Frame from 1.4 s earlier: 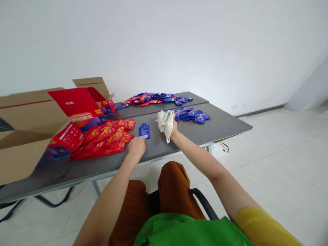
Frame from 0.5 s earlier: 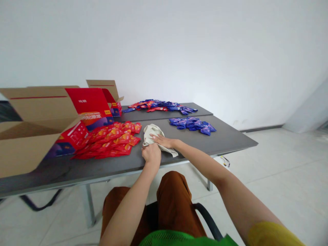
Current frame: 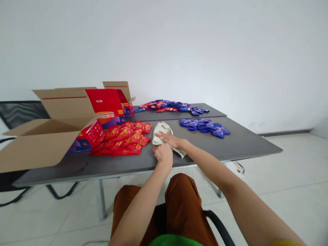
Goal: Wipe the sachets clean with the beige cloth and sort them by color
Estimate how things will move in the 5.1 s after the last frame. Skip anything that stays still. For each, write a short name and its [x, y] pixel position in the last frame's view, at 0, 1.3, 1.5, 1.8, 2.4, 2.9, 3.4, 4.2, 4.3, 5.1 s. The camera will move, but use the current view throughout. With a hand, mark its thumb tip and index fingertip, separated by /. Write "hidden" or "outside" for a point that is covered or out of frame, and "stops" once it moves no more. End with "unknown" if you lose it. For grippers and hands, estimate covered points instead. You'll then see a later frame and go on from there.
blue sachet: hidden [155, 146] [156, 145] [158, 143] [157, 144] [156, 143] [156, 143] [154, 139] [154, 138] hidden
right hand: [159, 138]/[154, 136] [159, 136]/[155, 132] [161, 142]/[156, 136] [155, 138]/[155, 130] [156, 140]/[154, 132] [159, 144]/[154, 137] [155, 139]/[153, 131] [159, 142]/[154, 134] [162, 144]/[156, 138] [160, 143]/[156, 143]

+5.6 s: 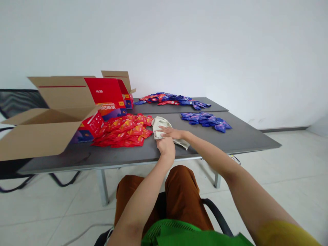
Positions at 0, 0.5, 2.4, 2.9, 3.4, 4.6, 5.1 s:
beige cloth: [162, 128] [174, 128] [168, 133] stops
blue sachet: hidden [160, 130] [176, 124] [219, 124] [233, 131] hidden hidden
left hand: [165, 140]/[166, 141] [165, 140]/[164, 142] [172, 131]/[173, 128] [181, 141]/[184, 139] [186, 144]/[187, 140] [176, 137]/[171, 129] [171, 137]/[173, 131]
right hand: [161, 135]/[156, 131] [174, 134]/[171, 131] unknown

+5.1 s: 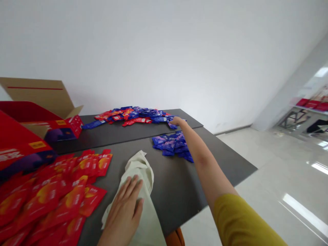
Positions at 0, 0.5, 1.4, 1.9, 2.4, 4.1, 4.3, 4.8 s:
beige cloth: [138, 184] [138, 184] [138, 184] [138, 184] [136, 191] [134, 178] [133, 181] [136, 177]
blue sachet: [172, 124] [176, 121] [140, 138] [126, 182] [104, 193] [123, 210] [122, 213] [122, 210]
left hand: [139, 198]/[143, 181] [140, 200]/[143, 180] [140, 197]/[139, 181] [130, 193]/[133, 195] [103, 204]/[109, 198] [134, 217]/[111, 204] [133, 217]/[109, 204] [133, 217]/[112, 205]
right hand: [170, 123]/[173, 121] [168, 123]/[173, 116] [143, 130]/[144, 131] [137, 183]/[133, 181] [133, 224]/[140, 199] [126, 203]/[135, 186] [126, 211]/[133, 195] [124, 202]/[135, 190]

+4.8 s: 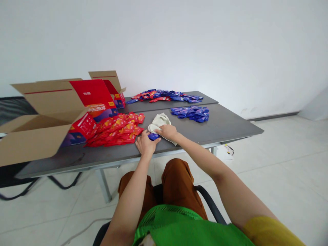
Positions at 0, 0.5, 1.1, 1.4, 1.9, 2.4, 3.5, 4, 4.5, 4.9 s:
beige cloth: [160, 124] [158, 126] [159, 131] [163, 125] [162, 125] [156, 129] [157, 130] [162, 129] [167, 123] [160, 132]
blue sachet: [153, 137] [153, 138] [154, 137] [154, 136] [154, 136] [154, 139] hidden [155, 140] [156, 129] [148, 133]
left hand: [159, 139]/[148, 131] [159, 139]/[144, 130] [159, 138]/[142, 130] [159, 138]/[145, 130] [160, 138]/[143, 129] [159, 138]/[135, 128] [159, 138]/[147, 132] [159, 137]/[147, 130] [158, 135]/[152, 135] [146, 135]/[146, 136]
right hand: [154, 132]/[159, 132] [159, 135]/[161, 135] [158, 140]/[160, 141] [158, 133]/[162, 133] [157, 132]/[163, 132] [155, 137]/[160, 137] [156, 140]/[162, 139] [159, 137]/[159, 137] [161, 120]/[164, 128] [151, 131]/[158, 137]

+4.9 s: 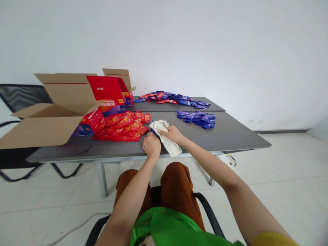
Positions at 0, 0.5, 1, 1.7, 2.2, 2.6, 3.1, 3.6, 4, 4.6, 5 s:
beige cloth: [164, 133] [164, 133] [164, 128] [163, 129] [166, 125] [161, 128] [162, 127] [161, 124] [163, 126] [163, 129] [163, 124]
blue sachet: [154, 133] [159, 136] [163, 139] [163, 140] [162, 136] [165, 139] [165, 140] [163, 136] stops
left hand: [152, 134]/[152, 135] [158, 138]/[155, 133] stops
right hand: [157, 131]/[164, 138] [161, 137]/[166, 138] [163, 134]/[161, 129] [164, 137]/[162, 130] [165, 134]/[162, 127] [169, 137]/[161, 130] [170, 137]/[161, 131] [169, 134]/[160, 127] [169, 137]/[161, 129] [166, 144]/[161, 132] [160, 132]/[160, 125]

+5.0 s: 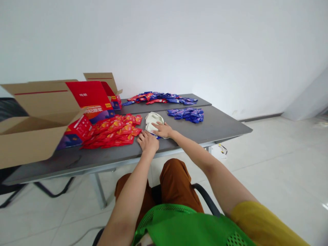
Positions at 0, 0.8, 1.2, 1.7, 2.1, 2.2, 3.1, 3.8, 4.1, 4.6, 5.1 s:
beige cloth: [154, 124] [154, 126] [155, 124] [155, 128] [155, 124] [154, 123] [158, 122] [158, 131] [154, 133] [163, 126] [169, 127]
left hand: [151, 138]/[145, 132] [153, 137]/[146, 132] [152, 138]/[145, 132] [154, 138]/[147, 133] [159, 136]/[145, 132] [158, 136]/[146, 132] unknown
right hand: [152, 132]/[152, 125] [155, 138]/[152, 129] [154, 133]/[152, 126] [156, 139]/[153, 130] [156, 130]/[156, 126] [156, 129]/[156, 125] [159, 129]/[159, 127] [157, 131]/[155, 130] [156, 140]/[152, 134] [160, 133]/[161, 130] [163, 131]/[169, 129]

